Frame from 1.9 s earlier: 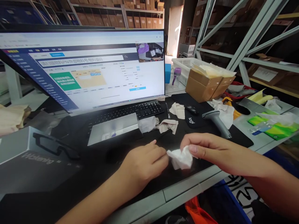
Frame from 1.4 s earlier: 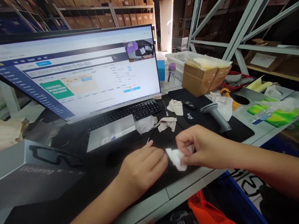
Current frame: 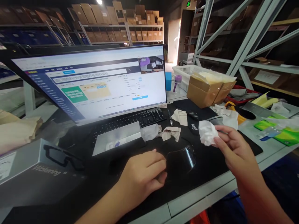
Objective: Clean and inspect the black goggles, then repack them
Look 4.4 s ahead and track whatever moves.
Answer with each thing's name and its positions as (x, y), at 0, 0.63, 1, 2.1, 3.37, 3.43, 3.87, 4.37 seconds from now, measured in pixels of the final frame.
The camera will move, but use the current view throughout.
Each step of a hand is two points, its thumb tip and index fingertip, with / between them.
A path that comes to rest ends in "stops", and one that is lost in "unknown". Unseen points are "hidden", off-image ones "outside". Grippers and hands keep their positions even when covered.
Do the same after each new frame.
black goggles: (178, 160) (173, 156) (172, 154) (179, 151) (152, 142) (140, 149) hidden hidden
white cleaning wipe: (207, 133) (184, 157) (181, 160) (171, 149) (236, 128) (242, 125) hidden hidden
left hand: (163, 170)/(166, 171) (167, 171)/(169, 173) (164, 168)/(169, 169) (164, 168)/(167, 167) (149, 165)/(148, 161) unknown
right hand: (214, 136)/(214, 128) (191, 180)/(177, 168) (189, 179)/(173, 172) (175, 161)/(164, 154) (235, 140)/(230, 135) (253, 136)/(244, 132) unknown

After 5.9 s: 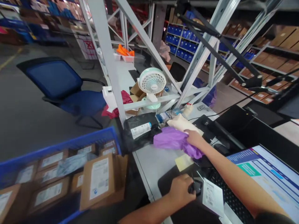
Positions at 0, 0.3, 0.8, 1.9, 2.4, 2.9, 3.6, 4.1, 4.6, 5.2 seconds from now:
black goggles: (197, 185) (197, 185) (196, 184) (196, 182) (196, 178) stops
purple plastic mailer bag: (176, 141) (176, 103) (153, 114) (146, 114) (146, 114) (146, 114) (174, 121) (170, 122) (166, 123) (166, 123)
cream padded pouch: (185, 124) (185, 124) (185, 124) (181, 117) (183, 120) stops
left hand: (194, 194)/(192, 188) (193, 189)/(191, 183) (192, 183)/(193, 179) (192, 181)/(193, 179) (190, 176)/(192, 176) (187, 176)/(187, 174) (186, 179)/(185, 176) (186, 179)/(187, 177) (188, 180)/(189, 179) (187, 177)/(189, 176)
right hand: (187, 131)/(187, 127) (179, 119)/(179, 109) (166, 127)/(165, 115) (178, 128)/(180, 122) (203, 141)/(205, 139) unknown

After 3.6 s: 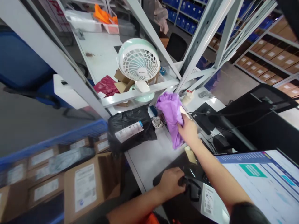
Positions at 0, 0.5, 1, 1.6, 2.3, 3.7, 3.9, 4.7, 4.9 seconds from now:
black goggles: (192, 187) (192, 187) (194, 187) (193, 187) (195, 187) (186, 195) (183, 188) (182, 182) (185, 180)
purple plastic mailer bag: (172, 116) (167, 117) (162, 118) stops
smartphone: hidden hidden hidden (200, 144) (268, 211) (204, 149) (200, 148) (212, 137) (215, 133)
left hand: (184, 185)/(183, 181) (184, 185)/(185, 183) (186, 187)/(187, 187) (185, 184)/(187, 183) (189, 187)/(191, 184) (178, 196)/(184, 192) (177, 191)/(181, 188) (176, 189)/(180, 185) (178, 187)/(182, 184)

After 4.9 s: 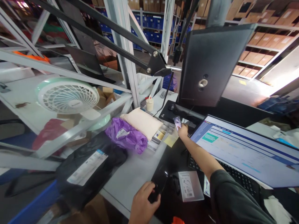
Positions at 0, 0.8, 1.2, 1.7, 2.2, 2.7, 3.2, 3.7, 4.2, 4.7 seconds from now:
black goggles: (160, 184) (170, 178) (168, 180) (171, 185) (171, 186) (171, 183) (171, 184) (174, 187) (174, 185) (174, 181)
smartphone: (178, 124) (238, 201) outside outside outside outside outside outside outside outside
left hand: (155, 194)/(157, 189) (167, 186)/(165, 183) (167, 191)/(164, 183) (172, 196)/(166, 185) (173, 197)/(167, 187) (172, 195)/(167, 186) (172, 195)/(167, 187) (171, 196)/(170, 191) (167, 194)/(170, 191) (167, 188)/(169, 184)
right hand: (177, 125)/(179, 124) outside/(234, 189) outside/(275, 222) outside outside outside outside outside unknown

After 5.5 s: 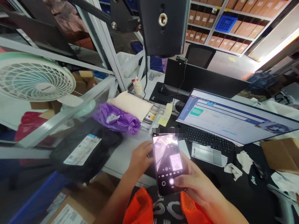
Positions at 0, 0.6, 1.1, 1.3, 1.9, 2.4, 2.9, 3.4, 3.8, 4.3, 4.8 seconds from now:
black goggles: (151, 151) hidden hidden hidden hidden (147, 137) (146, 135) (150, 138) stops
smartphone: (169, 163) (160, 150) (160, 146) (159, 146) (159, 144) (158, 143) (157, 143) (161, 144) (162, 142) (163, 140) (163, 140)
left hand: (153, 151)/(156, 147) (148, 147)/(153, 146) (150, 145)/(153, 144) (151, 144)/(154, 143) (153, 144)/(156, 138) (152, 143)/(155, 136) (149, 143)/(150, 136) stops
right hand: (175, 185)/(167, 153) (161, 168)/(158, 144) (159, 153)/(158, 138) (158, 154)/(157, 138) (162, 144)/(160, 134) (158, 156)/(157, 135) (159, 162)/(157, 136) (163, 150)/(161, 136) (167, 144)/(163, 134) (167, 144)/(164, 133) (166, 152)/(164, 134)

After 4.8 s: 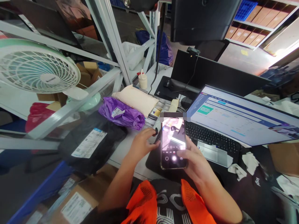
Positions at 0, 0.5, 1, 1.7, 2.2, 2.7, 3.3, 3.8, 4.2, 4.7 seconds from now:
black goggles: (157, 134) (161, 133) (162, 134) (163, 133) (163, 134) (163, 133) (162, 135) stops
smartphone: (173, 141) (182, 146) (185, 146) (186, 149) (193, 145) (187, 143) (186, 142) (186, 146) stops
right hand: (177, 154)/(174, 134) (186, 157)/(182, 137) (189, 148)/(186, 136) (187, 140)/(183, 141) (202, 148)/(200, 142) (195, 153)/(193, 136) (192, 143)/(187, 135) (199, 134)/(188, 134) (199, 133)/(188, 132) (196, 133)/(187, 133)

